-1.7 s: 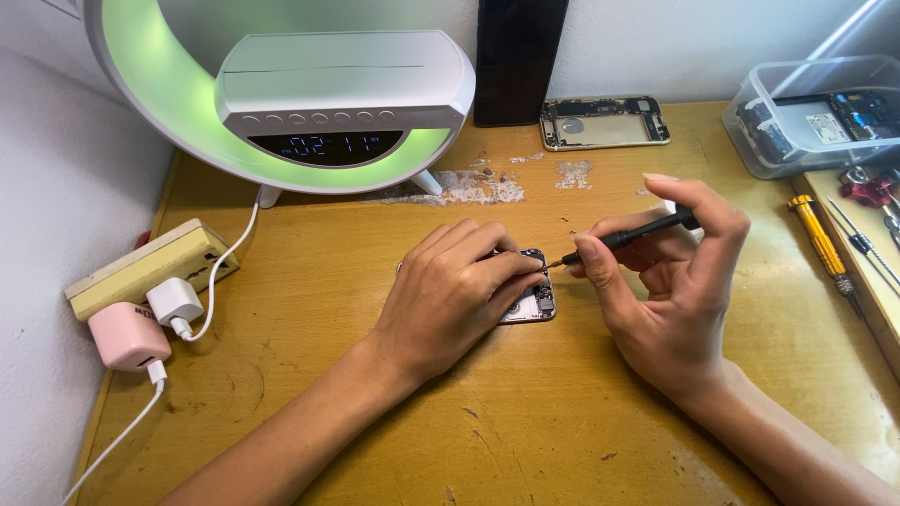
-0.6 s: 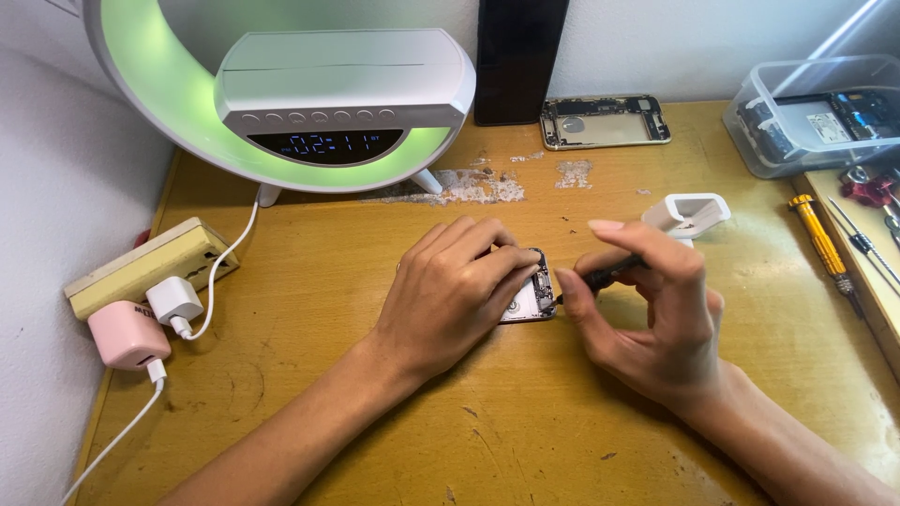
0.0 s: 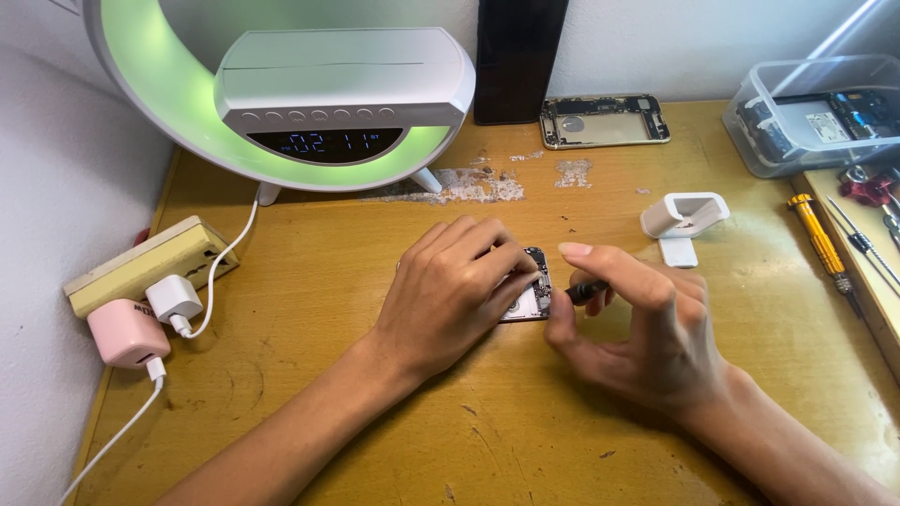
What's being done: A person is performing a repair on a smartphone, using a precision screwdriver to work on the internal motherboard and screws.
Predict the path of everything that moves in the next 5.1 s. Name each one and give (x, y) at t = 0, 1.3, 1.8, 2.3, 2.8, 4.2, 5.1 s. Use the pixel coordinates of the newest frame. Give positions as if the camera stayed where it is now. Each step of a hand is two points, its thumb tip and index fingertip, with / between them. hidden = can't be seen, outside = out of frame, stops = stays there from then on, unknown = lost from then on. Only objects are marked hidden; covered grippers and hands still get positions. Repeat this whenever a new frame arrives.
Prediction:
black precision screwdriver: (582, 291) (618, 265) (626, 233) (619, 240) (656, 217) (699, 187) (787, 168)
left hand: (533, 270)/(512, 272) (537, 270)/(519, 268) (536, 270)/(523, 267) (539, 274)/(522, 270) (537, 275)/(514, 271) (585, 241)/(583, 239) (587, 221)/(578, 231)
right hand: (554, 288)/(587, 251) (574, 263)/(632, 212) (587, 234)/(663, 179) (578, 247)/(655, 191) (613, 211)/(707, 164) (655, 172)/(749, 133) (766, 143)/(865, 88)

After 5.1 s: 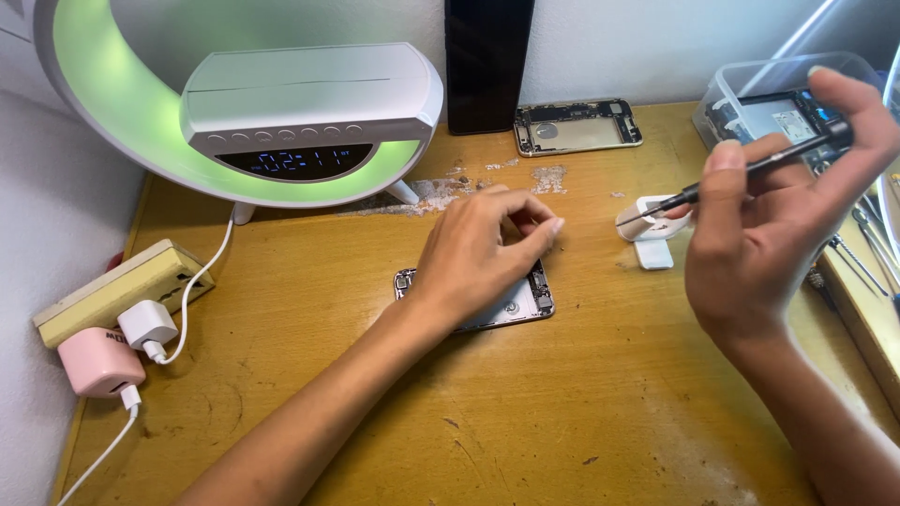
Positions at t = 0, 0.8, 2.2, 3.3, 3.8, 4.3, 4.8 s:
black precision screwdriver: (745, 171) (749, 165) (791, 137) (764, 168) (495, 185) (581, 214) (602, 244)
opened smartphone with motherboard: (495, 301) (495, 301) (469, 300) (450, 296) (442, 301) (450, 292) (464, 291)
white plastic phone stand: (654, 225) (654, 225) (654, 225) (643, 260) (548, 290) (451, 320) (451, 320)
left hand: (560, 228)/(552, 238) (579, 242)/(534, 248) (524, 310)/(497, 250) (445, 328)/(426, 306) (403, 318)/(372, 333) (433, 307)/(424, 281) (441, 289)/(447, 267)
right hand: (725, 147)/(810, 94) (729, 148)/(784, 103) (740, 119)/(721, 111) (656, 242)/(668, 241) (500, 269)/(490, 265) (526, 240)/(506, 239) (533, 263)/(533, 263)

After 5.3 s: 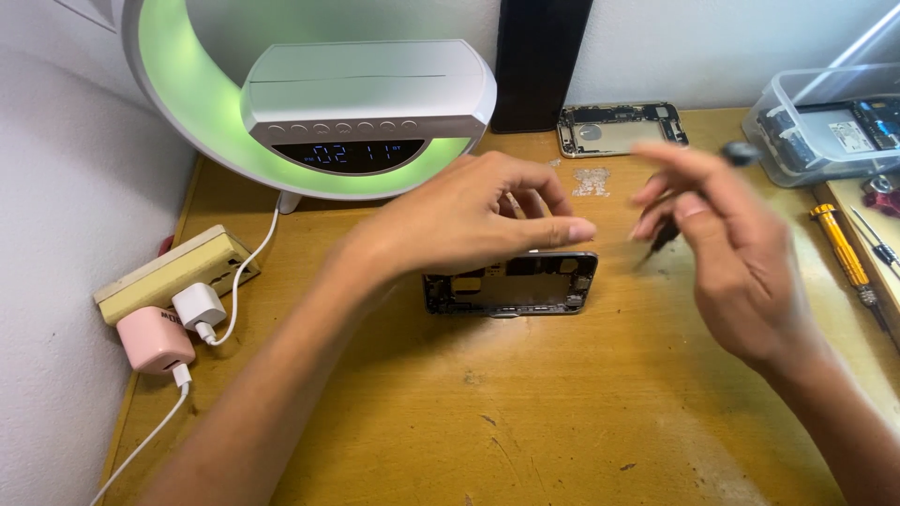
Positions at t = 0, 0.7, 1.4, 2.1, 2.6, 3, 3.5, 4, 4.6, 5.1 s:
black precision screwdriver: (685, 208) (621, 262) (613, 269) (612, 239) (612, 233) (602, 246) (610, 244) (670, 229) (703, 208) (625, 264)
left hand: (593, 239)/(568, 241) (573, 246)/(574, 250) (575, 245)/(571, 253) (571, 243)/(571, 250) (573, 244)/(570, 250) (575, 245)/(570, 250) (573, 245)/(571, 250) (571, 247)/(581, 248) (573, 255)/(572, 249) (586, 237)/(580, 253)
right hand: (687, 195)/(637, 150) (574, 283)/(629, 214) (567, 285)/(612, 225) (573, 227)/(586, 185) (575, 216)/(577, 189) (606, 211)/(583, 185) (592, 230)/(586, 200) (635, 213)/(692, 175) (704, 173)/(763, 170) (588, 262)/(632, 226)

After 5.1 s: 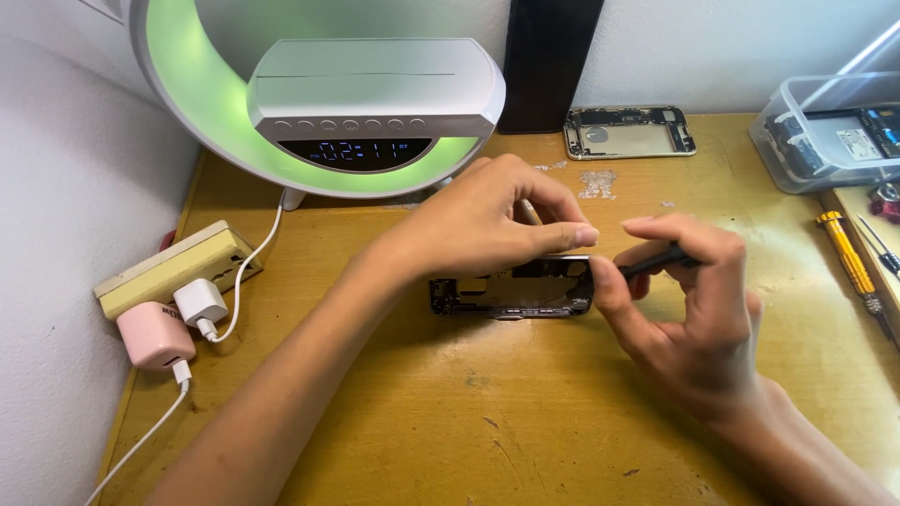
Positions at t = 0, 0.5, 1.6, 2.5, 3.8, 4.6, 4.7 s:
black precision screwdriver: (636, 267) (627, 265) (596, 259) (719, 215) (619, 278) (581, 257) (575, 255)
left hand: (597, 239)/(589, 254) (591, 243)/(578, 260) (590, 245)/(581, 258) (593, 251)/(593, 250) (591, 247)/(576, 255) (555, 234)/(572, 249) (558, 237)/(573, 248)
right hand: (598, 264)/(643, 228) (589, 268)/(628, 227) (612, 238)/(579, 199) (739, 174)/(778, 176) (594, 271)/(617, 250) (560, 224)/(548, 199) (555, 226)/(539, 183)

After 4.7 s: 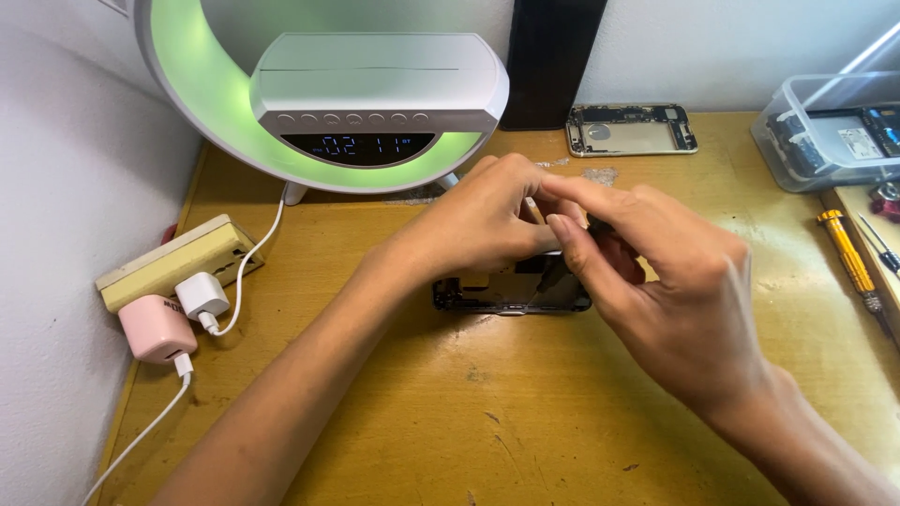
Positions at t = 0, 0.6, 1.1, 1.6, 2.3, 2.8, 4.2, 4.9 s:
black precision screwdriver: (579, 250) (575, 255) (574, 257) (629, 244) (740, 199) (743, 202) (586, 275) (586, 270)
left hand: (562, 233)/(576, 244) (565, 237)/(570, 250) (579, 241)/(569, 252) (598, 242)/(581, 249) (597, 222)/(593, 230) (597, 235)/(587, 238) (600, 243)/(571, 247) (606, 241)/(566, 249)
right hand: (559, 221)/(545, 177) (565, 221)/(557, 177) (593, 236)/(563, 177) (580, 243)/(632, 192) (710, 163)/(793, 149) (720, 165)/(801, 156) (546, 274)/(585, 241) (547, 271)/(579, 233)

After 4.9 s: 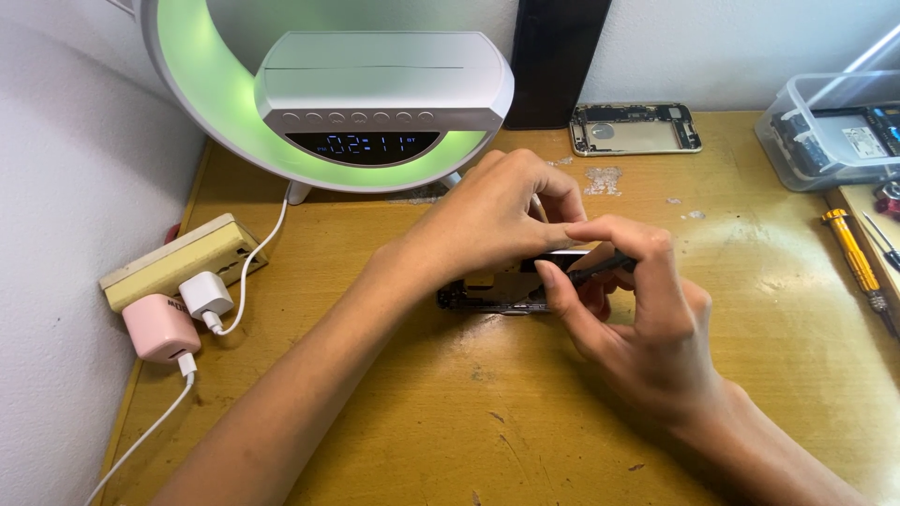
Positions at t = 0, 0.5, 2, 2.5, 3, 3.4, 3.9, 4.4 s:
black precision screwdriver: (591, 268) (549, 263) (560, 239) (554, 251) (564, 242) (567, 239) (583, 255) (736, 188)
left hand: (610, 240)/(570, 247) (554, 234)/(560, 240) (540, 250)/(562, 256) (544, 231)/(538, 237) (548, 235)/(545, 243) (558, 233)/(538, 239) (576, 234)/(546, 238) (592, 234)/(590, 236)
right hand: (551, 270)/(583, 231) (562, 231)/(545, 177) (548, 238)/(525, 171) (538, 225)/(536, 169) (553, 231)/(532, 175) (563, 237)/(536, 176) (550, 253)/(576, 201) (738, 145)/(794, 109)

